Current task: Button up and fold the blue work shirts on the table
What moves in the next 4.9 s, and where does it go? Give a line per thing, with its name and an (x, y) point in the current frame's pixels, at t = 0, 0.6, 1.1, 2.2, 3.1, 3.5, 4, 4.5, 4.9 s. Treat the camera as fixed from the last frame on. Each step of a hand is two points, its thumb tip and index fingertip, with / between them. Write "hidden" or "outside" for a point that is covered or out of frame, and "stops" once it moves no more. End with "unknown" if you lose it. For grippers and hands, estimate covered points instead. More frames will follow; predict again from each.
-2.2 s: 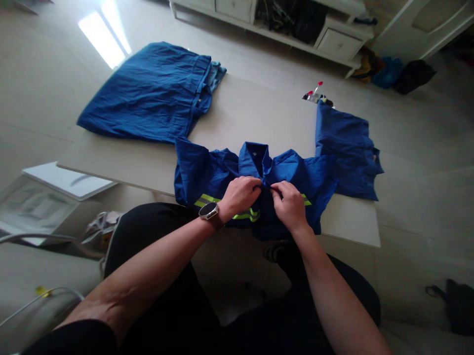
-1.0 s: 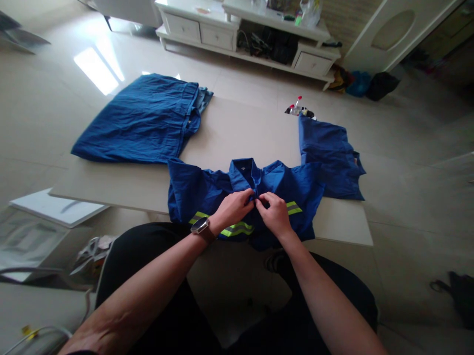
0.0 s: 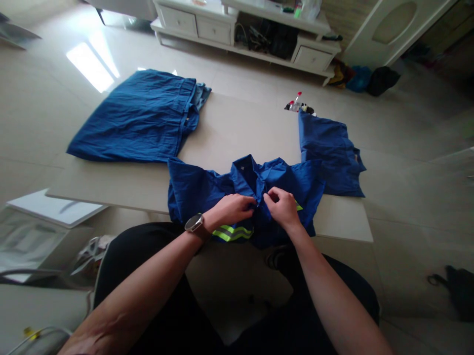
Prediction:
blue work shirt with reflective stripes: (259, 222) (251, 216) (254, 236) (246, 170) (245, 184) (247, 190) (245, 187) (246, 187) (246, 191)
left hand: (252, 209)/(256, 207) (196, 182)/(200, 176) (125, 184)/(129, 176) (192, 52)/(165, 27) (222, 233)/(215, 217) (214, 230)/(221, 223) (225, 227)/(226, 228) (212, 221)/(212, 222) (179, 206)/(184, 207)
right hand: (265, 194)/(268, 201) (289, 175)/(281, 163) (383, 200)/(375, 197) (338, 88)/(349, 75) (289, 240)/(297, 234) (310, 239)/(308, 234) (279, 246)/(275, 241) (285, 241)/(281, 235) (286, 240)/(282, 233)

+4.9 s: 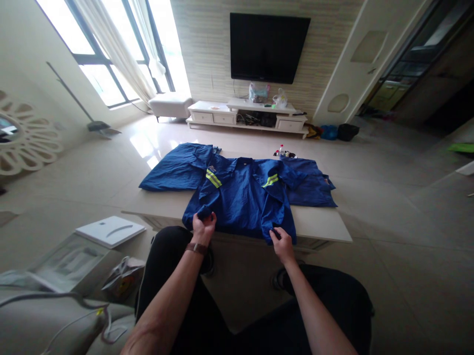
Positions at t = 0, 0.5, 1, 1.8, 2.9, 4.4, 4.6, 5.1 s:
left hand: (201, 210)/(204, 210) (234, 233)/(233, 234) (245, 240)/(243, 240) (247, 242)/(246, 244) (249, 245)/(248, 242) (247, 244)/(245, 241) stops
right hand: (271, 230)/(270, 230) (266, 234)/(267, 234) (260, 234)/(258, 234) (253, 244)/(249, 245) (250, 242)/(251, 244) (250, 244)/(248, 246) stops

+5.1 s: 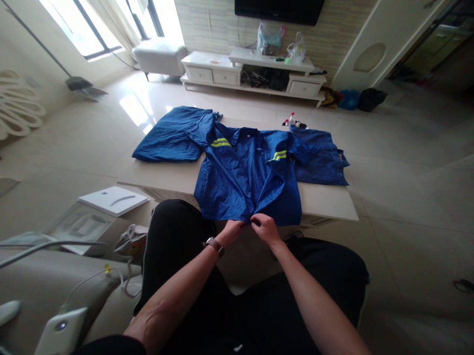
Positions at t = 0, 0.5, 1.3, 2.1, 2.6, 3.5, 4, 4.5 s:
left hand: (250, 222)/(248, 213) (247, 220)/(246, 214) (253, 235)/(248, 238) (249, 196)/(249, 195) (252, 191)/(250, 190) (252, 187)/(254, 186) stops
right hand: (254, 223)/(250, 223) (251, 223)/(250, 223) (265, 205)/(271, 205) (251, 186)/(258, 186) (255, 186)/(258, 186) (263, 188)/(262, 181) (261, 184)/(258, 184) (258, 186)/(256, 185)

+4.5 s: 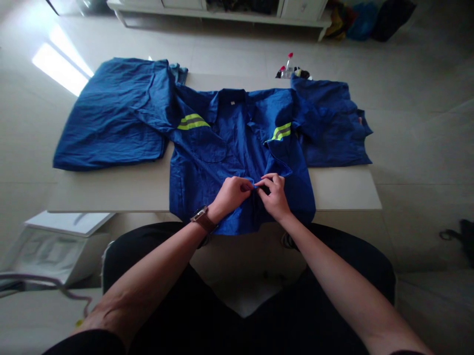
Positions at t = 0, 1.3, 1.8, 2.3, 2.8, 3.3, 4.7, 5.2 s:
left hand: (247, 192)/(254, 191) (253, 188)/(254, 187) (253, 194)/(252, 188) (242, 195)/(245, 196) (237, 187)/(242, 186) (236, 180)/(247, 177) (209, 161)/(207, 159) (212, 153)/(207, 147)
right hand: (259, 188)/(255, 187) (257, 189)/(257, 191) (258, 187)/(260, 190) (278, 182)/(282, 175) (274, 183)/(289, 172) (276, 178)/(270, 178) (274, 174)/(269, 177) (274, 173)/(269, 176)

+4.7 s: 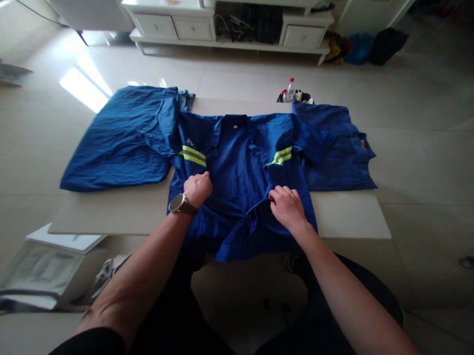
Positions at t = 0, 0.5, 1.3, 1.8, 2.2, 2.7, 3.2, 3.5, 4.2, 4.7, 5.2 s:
left hand: (211, 184)/(209, 181) (214, 175)/(210, 168) (216, 142)/(208, 116) (231, 178)/(232, 181) (233, 195)/(234, 194) (224, 200)/(228, 200) (247, 191)/(250, 194) (259, 205)/(259, 200) (265, 213)/(257, 207) (259, 206)/(254, 206) (245, 193)/(244, 195)
right hand: (275, 200)/(270, 201) (275, 198)/(270, 201) (277, 197)/(271, 200) (285, 198)/(279, 200) (284, 197)/(277, 199) (284, 196)/(277, 197) (281, 198)/(276, 198) (278, 196)/(273, 197) (260, 199)/(263, 203) (273, 198)/(276, 192) (269, 195)/(262, 196)

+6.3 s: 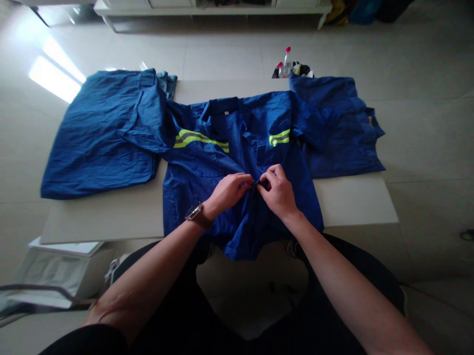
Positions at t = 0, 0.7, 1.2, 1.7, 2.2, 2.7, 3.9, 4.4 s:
blue work shirt with reflective stripes: (240, 170) (240, 169) (240, 169) (242, 171) (243, 171) (242, 173) (240, 181) (241, 186)
left hand: (248, 186)/(252, 189) (257, 187)/(252, 186) (252, 189)/(253, 188) (244, 179)/(247, 176) (228, 181)/(236, 175) (232, 178)/(233, 174) (234, 179)/(233, 178) (239, 177)/(238, 176)
right hand: (259, 184)/(260, 183) (257, 185)/(254, 189) (258, 183)/(260, 187) (272, 183)/(271, 177) (271, 186)/(265, 187) (270, 186)/(264, 186) (265, 181)/(265, 177) (260, 175)/(262, 174)

